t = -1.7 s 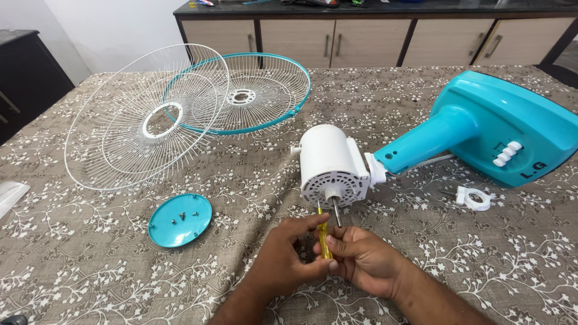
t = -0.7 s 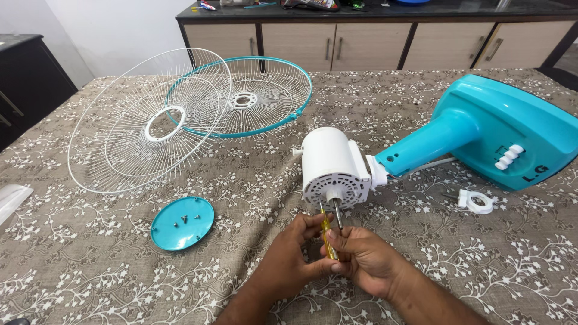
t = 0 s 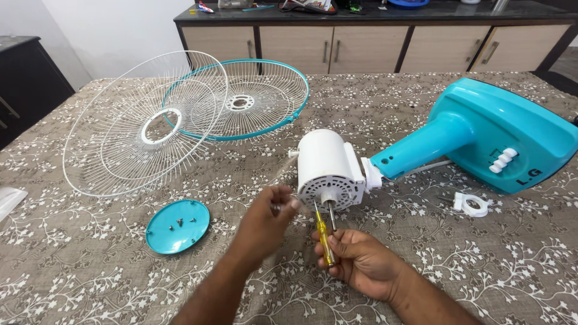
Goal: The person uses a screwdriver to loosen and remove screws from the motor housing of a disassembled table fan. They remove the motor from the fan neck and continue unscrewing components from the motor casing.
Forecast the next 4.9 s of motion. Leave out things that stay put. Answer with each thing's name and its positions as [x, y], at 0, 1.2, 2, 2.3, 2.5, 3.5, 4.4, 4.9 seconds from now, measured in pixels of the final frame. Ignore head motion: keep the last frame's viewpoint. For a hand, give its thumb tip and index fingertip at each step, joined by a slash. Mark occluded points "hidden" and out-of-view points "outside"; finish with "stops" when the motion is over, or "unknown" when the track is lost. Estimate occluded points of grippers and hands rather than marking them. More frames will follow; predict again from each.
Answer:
left hand: [296, 205]/[290, 196] [307, 203]/[301, 197] [323, 264]/[298, 190] [332, 280]/[293, 184] [330, 273]/[294, 182] [330, 275]/[296, 185] [328, 275]/[296, 186] [326, 272]/[295, 186]
right hand: [333, 237]/[316, 237] [321, 245]/[327, 244] [319, 241]/[332, 238] [317, 239]/[326, 237] [334, 236]/[316, 234] [326, 236]/[314, 239] [319, 235]/[319, 241] [327, 240]/[315, 239]

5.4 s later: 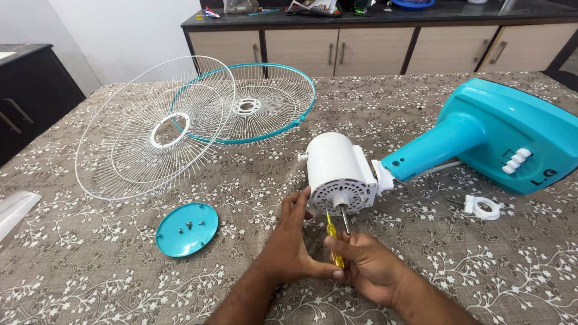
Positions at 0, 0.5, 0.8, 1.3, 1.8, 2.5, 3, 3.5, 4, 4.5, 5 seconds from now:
left hand: [342, 275]/[305, 188] [339, 279]/[303, 188] [337, 275]/[302, 187] [338, 277]/[302, 188] [338, 279]/[300, 188] [341, 278]/[302, 188] [341, 280]/[302, 189] [342, 279]/[303, 189] [342, 278]/[310, 187] [349, 270]/[333, 233] [347, 276]/[330, 241]
right hand: [332, 234]/[326, 242] [329, 237]/[329, 243] [340, 239]/[323, 241] [342, 238]/[326, 241] [340, 237]/[325, 241] [343, 245]/[326, 242] [343, 240]/[329, 243] [341, 237]/[326, 241] [336, 240]/[329, 242] [343, 242]/[326, 247] [346, 238]/[331, 245]

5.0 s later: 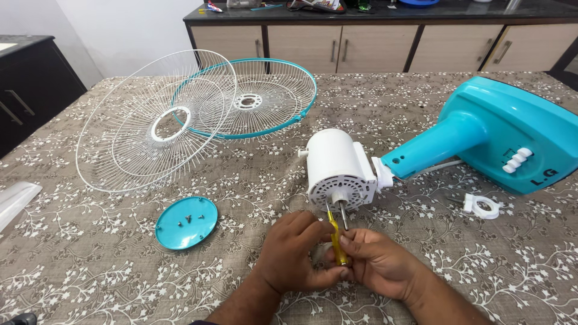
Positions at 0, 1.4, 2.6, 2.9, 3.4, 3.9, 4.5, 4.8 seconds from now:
yellow-handled screwdriver: [336, 237] [335, 234] [339, 236] [390, 203] [390, 204] [388, 204] stops
left hand: [345, 270]/[329, 236] [343, 263]/[329, 231] [332, 261]/[326, 226] [321, 226]/[318, 218] [326, 198]/[321, 195] [329, 196]/[320, 196] [329, 197]/[318, 199] [325, 200]/[318, 202]
right hand: [345, 233]/[330, 239] [345, 236]/[334, 240] [343, 239]/[334, 241] [380, 213]/[380, 210] [377, 207]/[379, 204] [374, 209]/[376, 206] stops

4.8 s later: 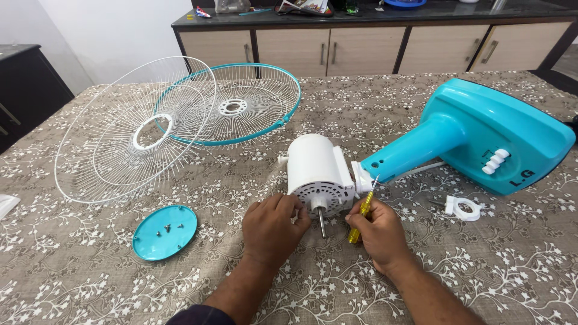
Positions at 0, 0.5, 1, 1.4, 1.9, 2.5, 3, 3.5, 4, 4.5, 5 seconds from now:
yellow-handled screwdriver: [364, 210] [362, 212] [361, 215] [361, 215] [412, 205] [390, 225] [390, 233] [480, 213] outside hidden hidden
left hand: [303, 208]/[295, 210] [220, 227]/[215, 221] [155, 250]/[151, 250] [144, 247]/[140, 244] [152, 248]/[143, 241] [304, 219]/[273, 202] [329, 216]/[292, 171] [327, 214]/[278, 172] [324, 214]/[284, 170] [323, 213]/[283, 170] [319, 210]/[274, 170]
right hand: [350, 217]/[352, 214] [346, 219]/[348, 217] [345, 223]/[347, 220] [346, 221]/[346, 217] [404, 212]/[401, 210] [403, 231]/[396, 223] [385, 238]/[388, 224] [396, 216]/[394, 212] [552, 169]/outside [443, 203]/[460, 186] [452, 214]/[474, 204]

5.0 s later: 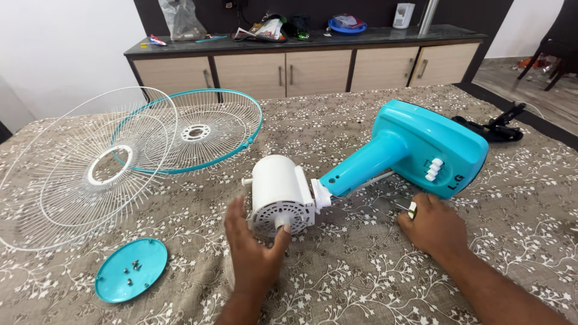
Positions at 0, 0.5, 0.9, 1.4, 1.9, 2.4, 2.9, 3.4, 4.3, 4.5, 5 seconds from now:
yellow-handled screwdriver: hidden hidden hidden [293, 320] [333, 270] [364, 231] [390, 200] [363, 188] [404, 221] [393, 224] [391, 227]
teal fan body with white motor: [368, 161] [368, 161] [368, 161] [368, 161] [368, 161] [368, 161] [364, 166] [366, 160] [391, 200] [376, 208] [370, 210]
white plastic ring with metal pin: [413, 209] [338, 288] outside [91, 312] outside stops
left hand: [283, 229]/[236, 195] [300, 271]/[298, 264] [295, 324]/[291, 283] [87, 302]/[70, 297] [75, 310]/[22, 304] [239, 227]/[210, 203] [284, 228]/[244, 200] [270, 228]/[254, 223] [257, 273]/[241, 267] [250, 285]/[235, 274] [224, 288]/[209, 261]
right hand: [403, 215]/[419, 204] [335, 293]/[336, 277] outside/[271, 313] outside/[286, 312] [278, 300]/[298, 294] [381, 232]/[382, 215] [373, 203]/[378, 214] [363, 161]/[361, 165] [374, 199]/[373, 203] [362, 211]/[364, 211] [398, 224]/[386, 231]

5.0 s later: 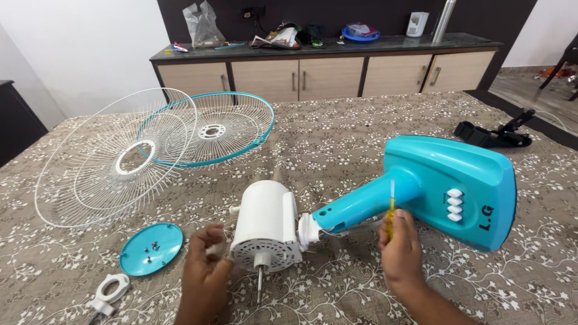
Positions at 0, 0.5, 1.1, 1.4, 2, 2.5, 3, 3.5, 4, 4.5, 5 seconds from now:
yellow-handled screwdriver: [391, 215] [370, 187] [334, 178] [332, 182] [322, 182] [317, 186] [318, 190] [321, 189] [315, 192] [316, 196] [320, 195]
teal fan body with white motor: [372, 199] [367, 203] [391, 196] [391, 193] [384, 192] stops
left hand: [234, 256]/[223, 232] [327, 229]/[311, 185] [331, 241]/[310, 221] [332, 239]/[308, 220] [315, 175]/[322, 149] [320, 180]/[323, 175] [315, 178]/[329, 169] [321, 184]/[320, 177] [328, 192]/[309, 178] [323, 189]/[310, 182] [322, 182]/[319, 175]
right hand: [398, 212]/[387, 219] [371, 198]/[363, 183] [330, 180]/[326, 173] [328, 187]/[325, 179] [321, 195]/[316, 192] [318, 208]/[317, 195] [324, 203]/[316, 204] [323, 205]/[322, 204] [320, 210]/[322, 206] [325, 213]/[315, 194] [326, 206]/[316, 198]

